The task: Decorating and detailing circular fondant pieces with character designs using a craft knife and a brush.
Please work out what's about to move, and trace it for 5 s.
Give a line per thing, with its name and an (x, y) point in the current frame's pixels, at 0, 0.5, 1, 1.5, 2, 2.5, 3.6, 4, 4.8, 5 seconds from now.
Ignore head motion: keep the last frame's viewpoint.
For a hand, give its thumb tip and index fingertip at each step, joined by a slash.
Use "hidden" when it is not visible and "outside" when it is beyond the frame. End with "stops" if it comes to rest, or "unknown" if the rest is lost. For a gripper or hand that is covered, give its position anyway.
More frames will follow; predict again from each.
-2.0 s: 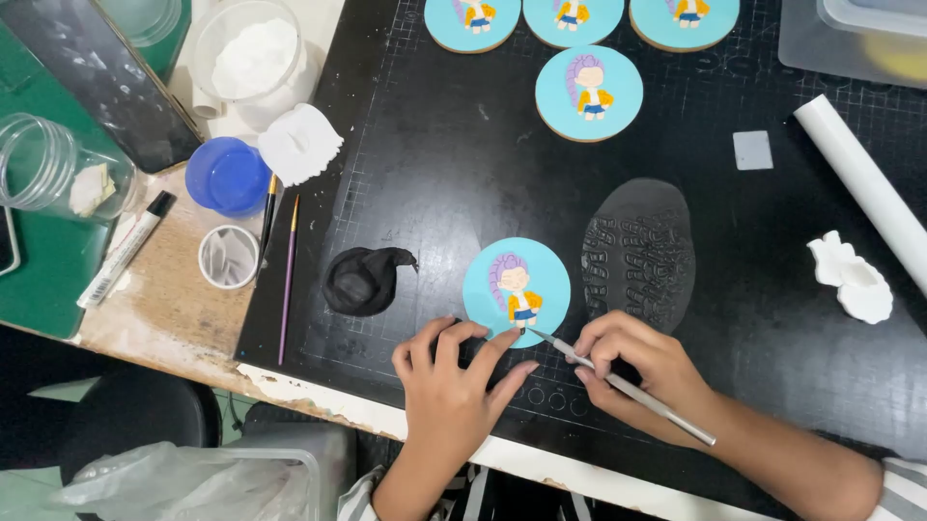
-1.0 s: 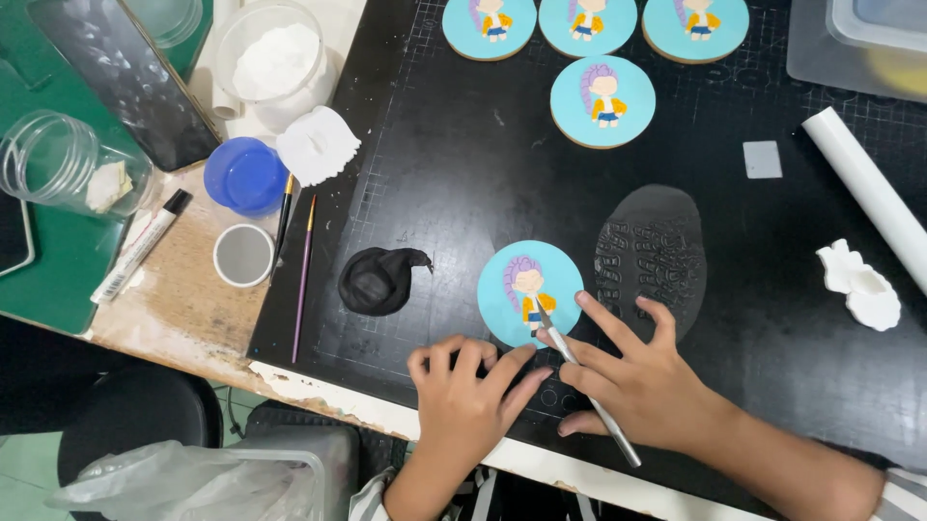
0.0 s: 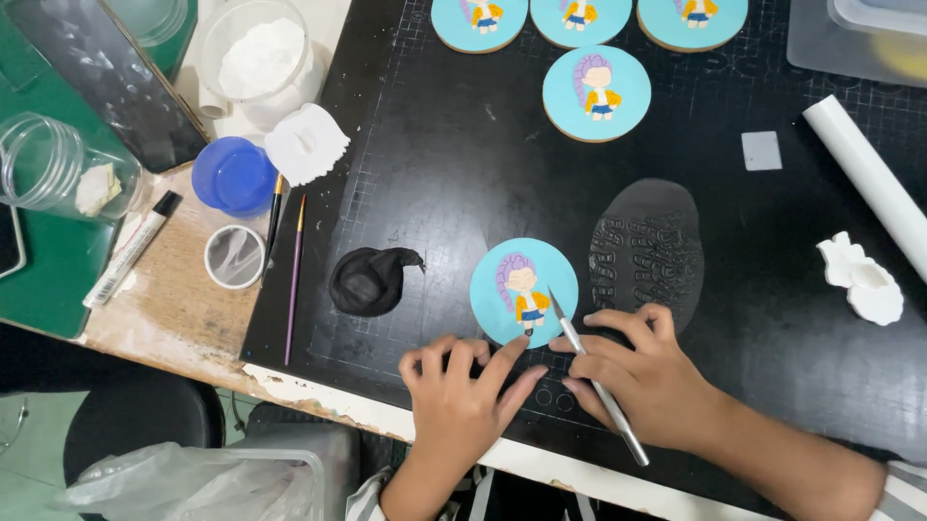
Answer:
silver craft knife: (597, 379) (591, 382) (608, 375) (609, 380) (617, 379) (620, 423) (652, 352) (642, 414) (603, 421) (604, 423)
left hand: (543, 367)/(520, 338) (541, 365)/(519, 339) (546, 365)/(526, 326) (548, 368)/(530, 330) (544, 368)/(523, 327) (543, 368)/(529, 336) (535, 371)/(518, 350) (529, 365)/(506, 340) (522, 352)/(478, 303) (522, 350)/(477, 303)
right hand: (572, 377)/(577, 371) (566, 378)/(572, 370) (579, 371)/(583, 368) (582, 375)/(585, 372) (586, 378)/(589, 367) (590, 428)/(578, 387) (618, 354)/(597, 342) (586, 398)/(602, 391) (564, 398)/(586, 403) (567, 396)/(593, 406)

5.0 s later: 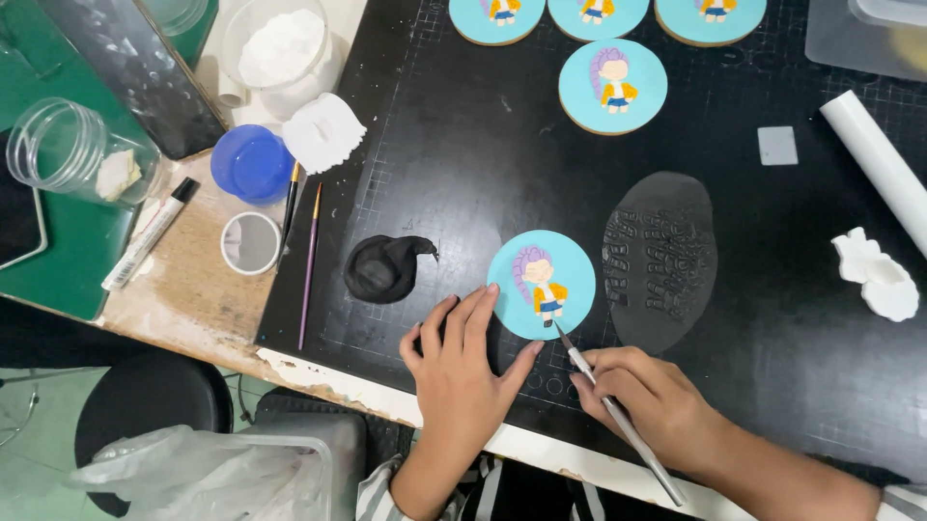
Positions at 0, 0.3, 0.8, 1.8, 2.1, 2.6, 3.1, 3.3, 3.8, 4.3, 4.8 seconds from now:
silver craft knife: (617, 414) (616, 411) (613, 408) (611, 415) (609, 414) (606, 414) (605, 413) (606, 413) (609, 412) (608, 411) (659, 396)
left hand: (535, 340)/(492, 292) (540, 342)/(527, 318) (544, 349)/(539, 336) (547, 351)/(542, 330) (547, 351)/(542, 330) (543, 354)/(545, 338) (545, 355)/(542, 334) (545, 355)/(542, 334) (541, 353)/(541, 335) (540, 356)/(540, 337) (526, 347)/(495, 350)
right hand: (579, 386)/(606, 397) (579, 383)/(604, 392) (575, 382)/(601, 389) (574, 389)/(598, 396) (571, 389)/(594, 394) (570, 387)/(591, 391) (570, 388)/(591, 393) (569, 390)/(589, 393) (571, 393)/(588, 385) (572, 390)/(587, 383) (621, 377)/(616, 364)

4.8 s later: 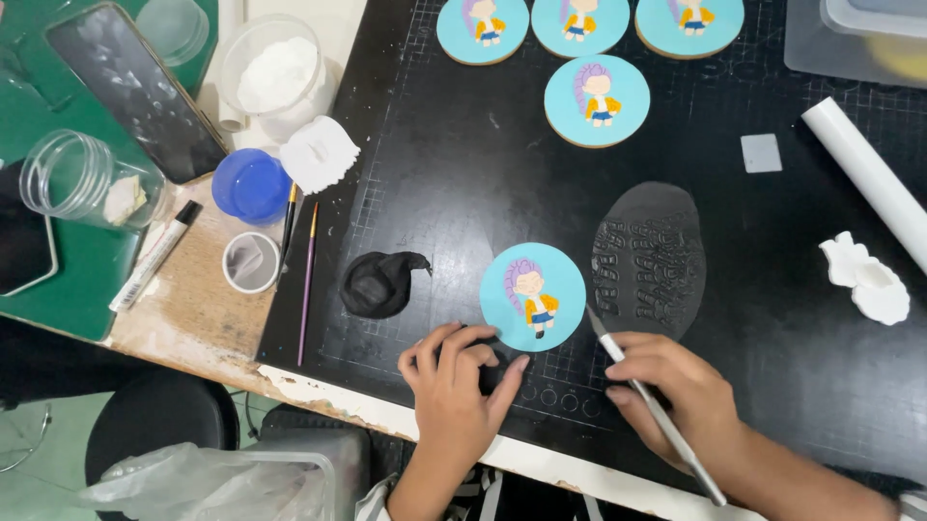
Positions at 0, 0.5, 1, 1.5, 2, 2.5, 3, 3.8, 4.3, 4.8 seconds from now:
silver craft knife: (653, 405) (663, 393) (663, 389) (603, 411) (599, 403) (601, 395) (771, 384) (728, 234) (718, 231) (715, 240)
left hand: (521, 359)/(490, 363) (565, 404)/(534, 383) (544, 386)/(518, 382) (495, 357)/(491, 343) (498, 354)/(498, 338) (497, 355)/(499, 341) (501, 355)/(499, 334) (483, 324)/(473, 295) (483, 323)/(475, 301) (485, 323)/(483, 305)
right hand: (616, 387)/(610, 374) (636, 381)/(615, 357) (634, 375)/(615, 354) (589, 410)/(585, 404) (586, 398)/(576, 392) (590, 391)/(575, 386) (717, 356)/(732, 356) (677, 259)/(696, 252) (670, 262)/(688, 205) (665, 268)/(675, 251)

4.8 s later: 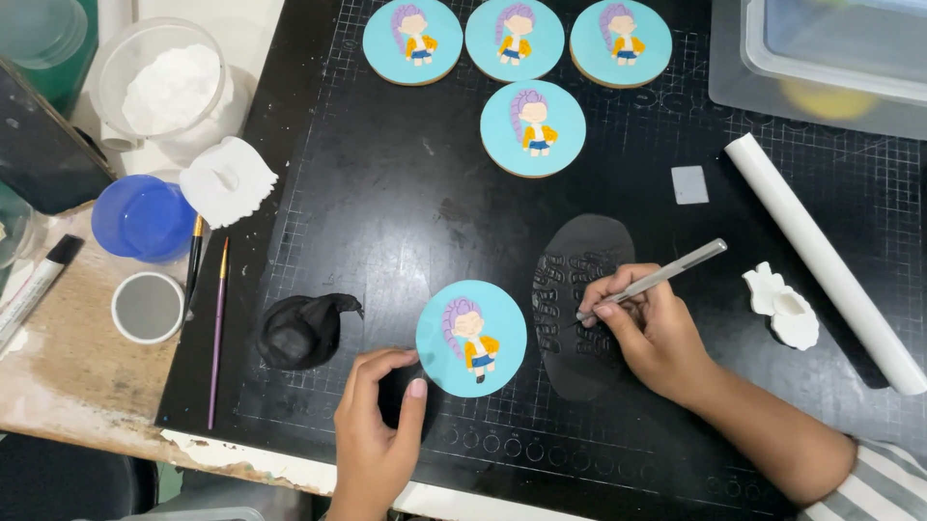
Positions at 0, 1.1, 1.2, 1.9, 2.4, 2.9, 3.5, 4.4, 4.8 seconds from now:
silver craft knife: (647, 282) (648, 286) (647, 286) (647, 284) (649, 287) (650, 297) (643, 301) stops
right hand: (601, 309)/(610, 292) (605, 310)/(604, 297) (603, 310)/(603, 300) (606, 305)/(598, 267) (605, 306)/(597, 264) (599, 313)/(610, 298) (593, 315)/(600, 301) (594, 309)/(595, 286) (594, 314)/(597, 290)

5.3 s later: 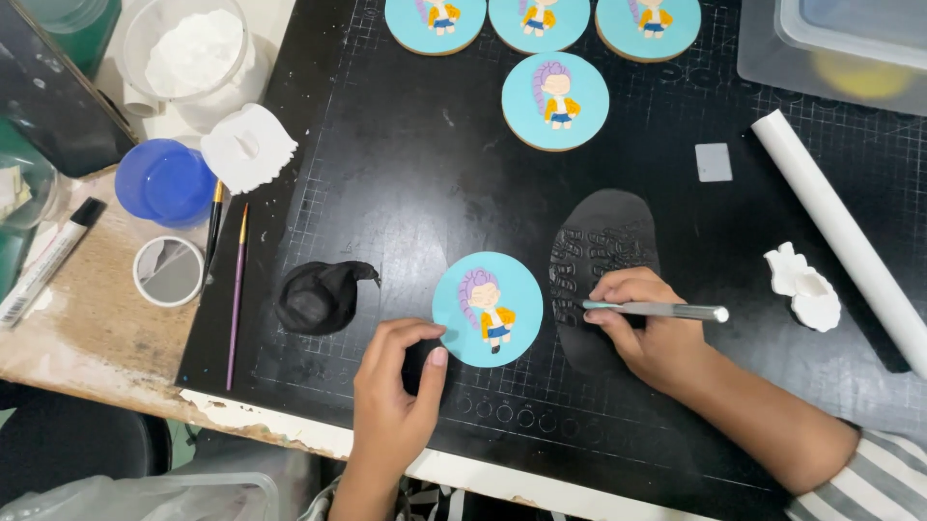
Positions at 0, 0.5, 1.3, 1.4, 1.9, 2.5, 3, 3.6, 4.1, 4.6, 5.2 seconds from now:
silver craft knife: (652, 308) (649, 312) (641, 323) (640, 323) (639, 324) (666, 349) (677, 343) (678, 346) (679, 345) (684, 338) (689, 334)
right hand: (590, 313)/(609, 302) (584, 319)/(603, 306) (575, 328)/(593, 311) (576, 327)/(591, 312) (577, 332)/(597, 305) (605, 343)/(606, 332) (614, 338)/(621, 328) (616, 335)/(623, 332) (618, 336)/(626, 330) (622, 330)/(629, 326) (626, 326)/(641, 322)

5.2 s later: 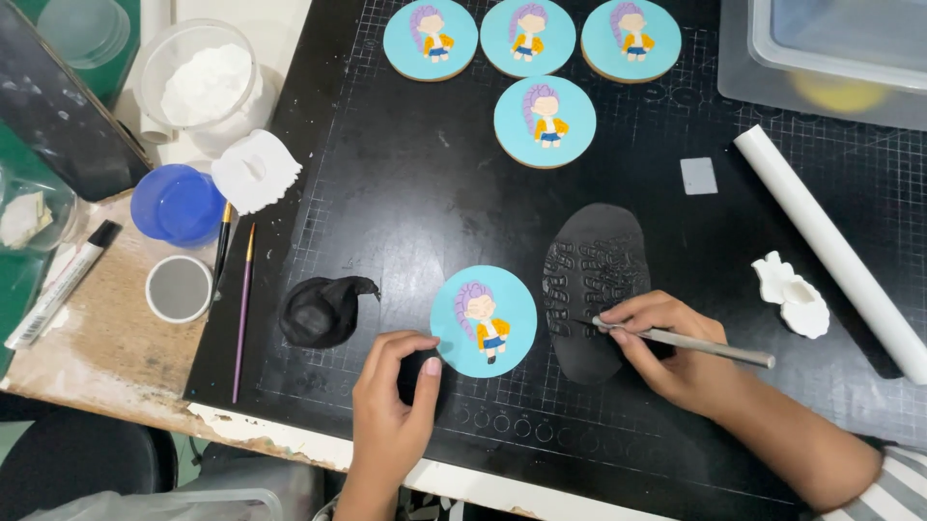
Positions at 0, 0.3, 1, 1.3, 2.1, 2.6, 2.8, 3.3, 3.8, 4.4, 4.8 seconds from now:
silver craft knife: (676, 340) (670, 311) (675, 307) (670, 299) (672, 298) (671, 296) (666, 298) (663, 293) (660, 281) (671, 273) (676, 269)
left hand: (431, 361)/(435, 345) (432, 361)/(437, 345) (432, 362)/(437, 344) (433, 362)/(436, 344) (452, 386)/(451, 365) (551, 377)/(557, 344) (556, 361)/(553, 327) (548, 361)/(561, 328) (546, 362)/(565, 323) (554, 362)/(574, 320) (538, 377)/(520, 319)
right hand: (616, 333)/(629, 329) (612, 315)/(630, 306) (617, 311)/(635, 303) (616, 304)/(635, 297) (623, 302)/(640, 295) (617, 302)/(636, 295) (615, 305)/(634, 296) (613, 303)/(627, 291) (612, 296)/(631, 286) (626, 284)/(638, 276) (640, 277)/(654, 268)

